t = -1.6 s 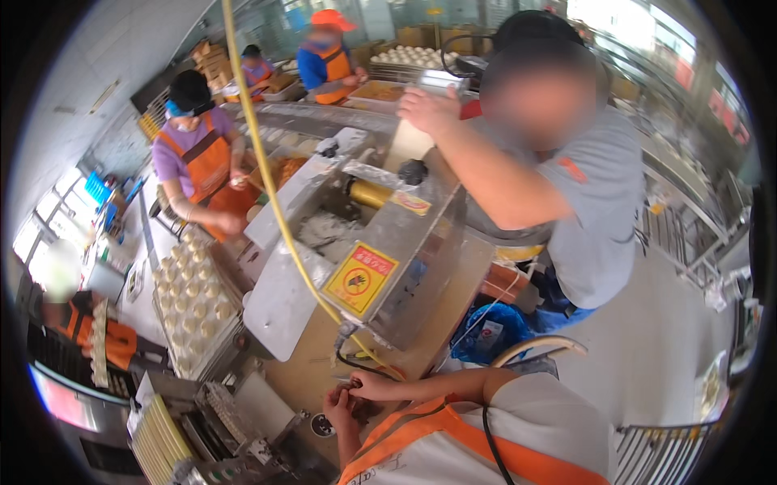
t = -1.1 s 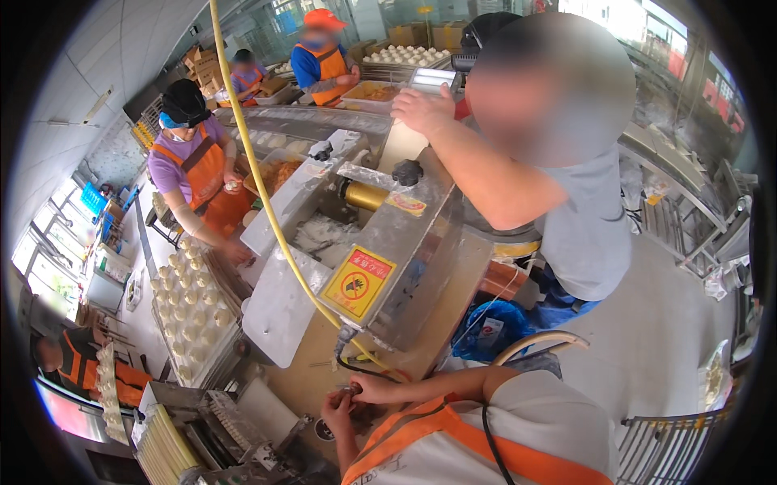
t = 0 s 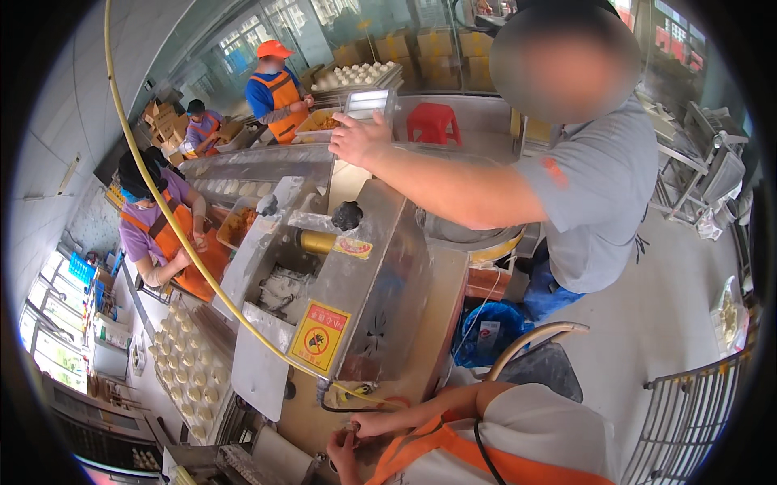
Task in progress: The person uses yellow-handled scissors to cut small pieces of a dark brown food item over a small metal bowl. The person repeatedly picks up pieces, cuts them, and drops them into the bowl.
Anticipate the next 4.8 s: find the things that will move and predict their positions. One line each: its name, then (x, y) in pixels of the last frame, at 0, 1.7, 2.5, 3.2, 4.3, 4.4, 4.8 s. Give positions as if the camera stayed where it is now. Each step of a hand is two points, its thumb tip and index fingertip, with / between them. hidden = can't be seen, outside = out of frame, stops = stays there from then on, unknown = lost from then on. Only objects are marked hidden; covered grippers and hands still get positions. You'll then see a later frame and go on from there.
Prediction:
scissors with yellow and red handles: hidden (373, 425) (373, 425) (372, 422) (370, 447) (368, 449) (359, 455)
flat dark brown food piece: (350, 428) (352, 447) (356, 451) (350, 453) (334, 446) (334, 446) (326, 456)
thin translucent brown scrap: hidden hidden (349, 398) (325, 418) stops
left hand: (352, 432)/(349, 431) (351, 445)/(347, 441) (348, 452)/(347, 447) (347, 457)/(342, 453) (333, 448)/(328, 439) (333, 449)/(329, 440) (322, 462)/(313, 457)
right hand: (357, 435)/(356, 430) (366, 411)/(359, 403) (354, 394)/(353, 386) (401, 410)/(389, 402) (389, 448)/(397, 432) (389, 449)/(395, 432) (387, 453)/(381, 430)

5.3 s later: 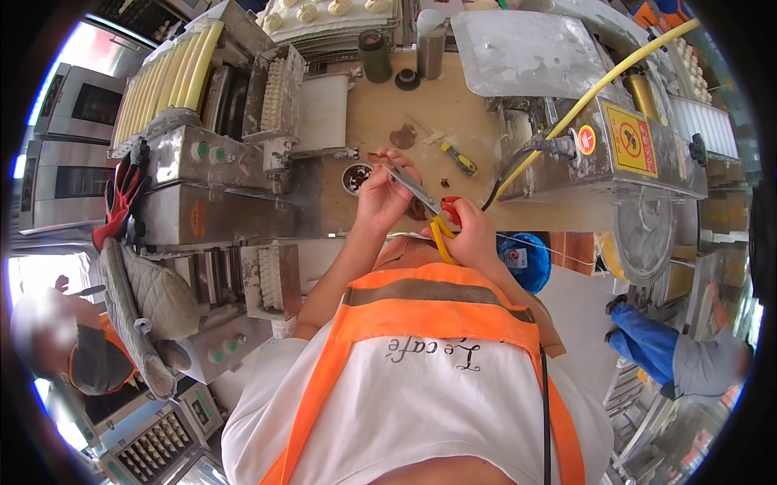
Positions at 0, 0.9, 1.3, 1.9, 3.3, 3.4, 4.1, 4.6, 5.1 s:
scissors with yellow and red handles: (435, 211) (449, 216) (455, 215) (459, 216) (458, 213) (459, 212) (454, 217) (459, 214) (467, 216)
flat dark brown food piece: (391, 164) (401, 169) (407, 170) (414, 166) (407, 168) (410, 166) (403, 174) (409, 175) (422, 178)
left hand: (384, 169)/(379, 153) (408, 166)/(403, 159) (417, 165)/(410, 163) (416, 166)/(422, 158) (397, 146)/(443, 163) (398, 144)/(435, 163) (401, 164)/(407, 166) (408, 165)/(413, 169) (420, 167)/(423, 171)
right hand: (424, 231)/(448, 209) (434, 227)/(445, 232) (448, 220)/(452, 240) (446, 228)/(453, 234) (443, 234)/(461, 221) (444, 233)/(462, 224) (443, 236)/(468, 224) (453, 230)/(475, 222) (454, 231)/(474, 233)

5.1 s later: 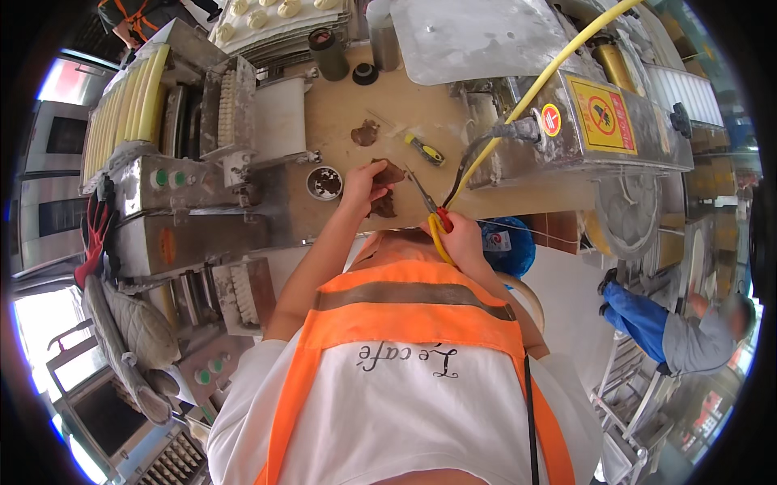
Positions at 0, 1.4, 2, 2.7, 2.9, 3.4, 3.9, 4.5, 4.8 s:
flat dark brown food piece: (387, 175) (384, 164) (381, 175) (395, 174) (392, 175) (389, 180) (373, 164) (381, 169) (381, 169)
left hand: (384, 163)/(388, 167) (381, 162)/(386, 151) (381, 164)/(388, 154) (390, 166)/(402, 157) (383, 161)/(400, 148) (384, 174)/(401, 159) (361, 154)/(377, 141) (374, 170)/(389, 150) (376, 170)/(390, 149)
right hand: (425, 225)/(446, 225) (416, 226)/(426, 238) (416, 233)/(423, 235) (417, 229)/(429, 234) (418, 230)/(430, 236) (413, 230)/(428, 236) (422, 242)/(434, 237) stops

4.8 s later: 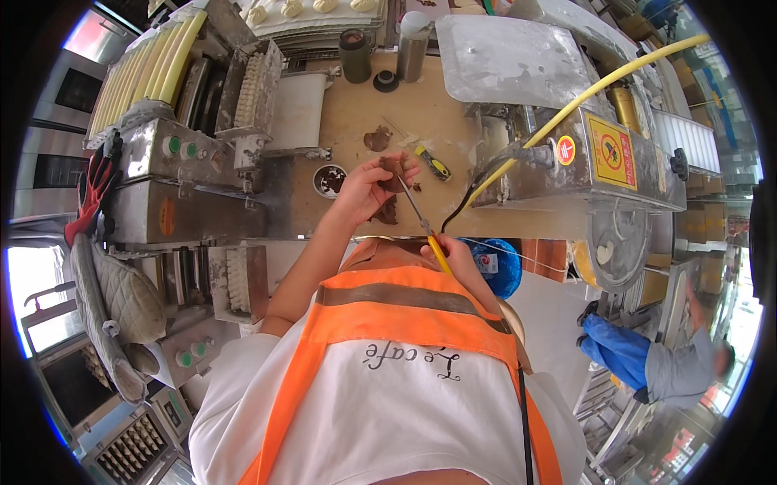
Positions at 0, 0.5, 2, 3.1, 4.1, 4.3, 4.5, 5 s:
flat dark brown food piece: (392, 175) (397, 177) (394, 174) (408, 182) (415, 188) stops
left hand: (388, 175)/(404, 157) (391, 179)/(407, 161) (379, 163)/(402, 153) (398, 192)/(416, 163) (409, 195)/(423, 168) (408, 199)/(426, 171) (408, 203)/(429, 177) (405, 197)/(425, 176)

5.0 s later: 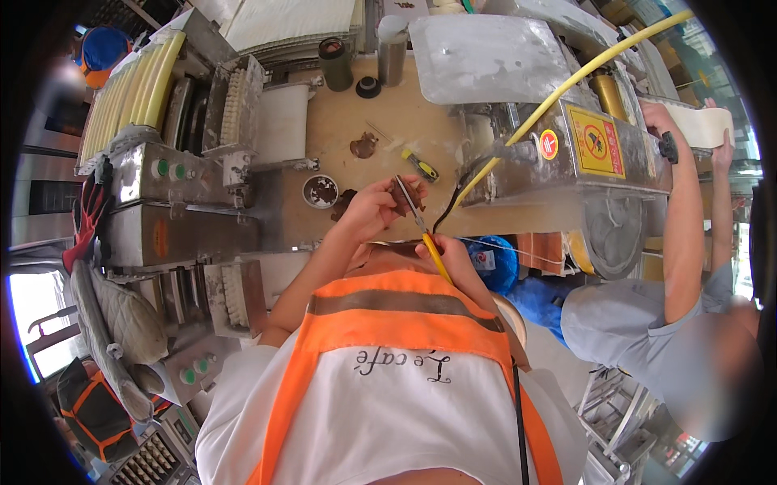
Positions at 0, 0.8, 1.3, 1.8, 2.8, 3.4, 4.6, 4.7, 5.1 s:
flat dark brown food piece: (406, 196) (393, 178) (397, 179) (403, 183) (408, 186) (408, 194) stops
left hand: (393, 202)/(413, 180) (375, 172)/(399, 155) (380, 173)/(403, 158) (384, 178)/(408, 164) (391, 182)/(416, 170) (393, 185)/(419, 177) unknown

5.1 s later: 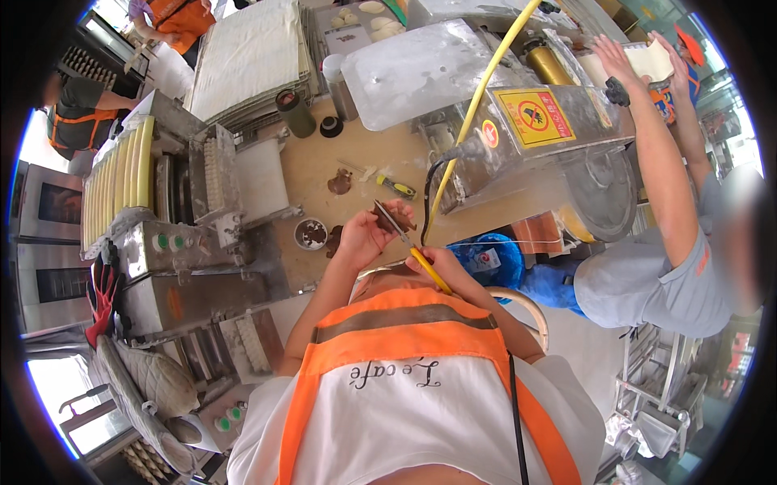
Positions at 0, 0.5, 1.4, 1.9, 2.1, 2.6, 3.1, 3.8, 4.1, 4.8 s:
scissors with yellow and red handles: (413, 249) (404, 252) hidden hidden (683, 434) (599, 311) (594, 301) (404, 250) stops
flat dark brown food piece: (392, 218) (378, 212) (368, 184) (361, 186) (358, 187) (357, 191) (357, 193) (336, 192) (338, 188) (360, 187)
left hand: (376, 215)/(399, 201) (362, 210)/(380, 193) (351, 185)/(372, 166) unknown

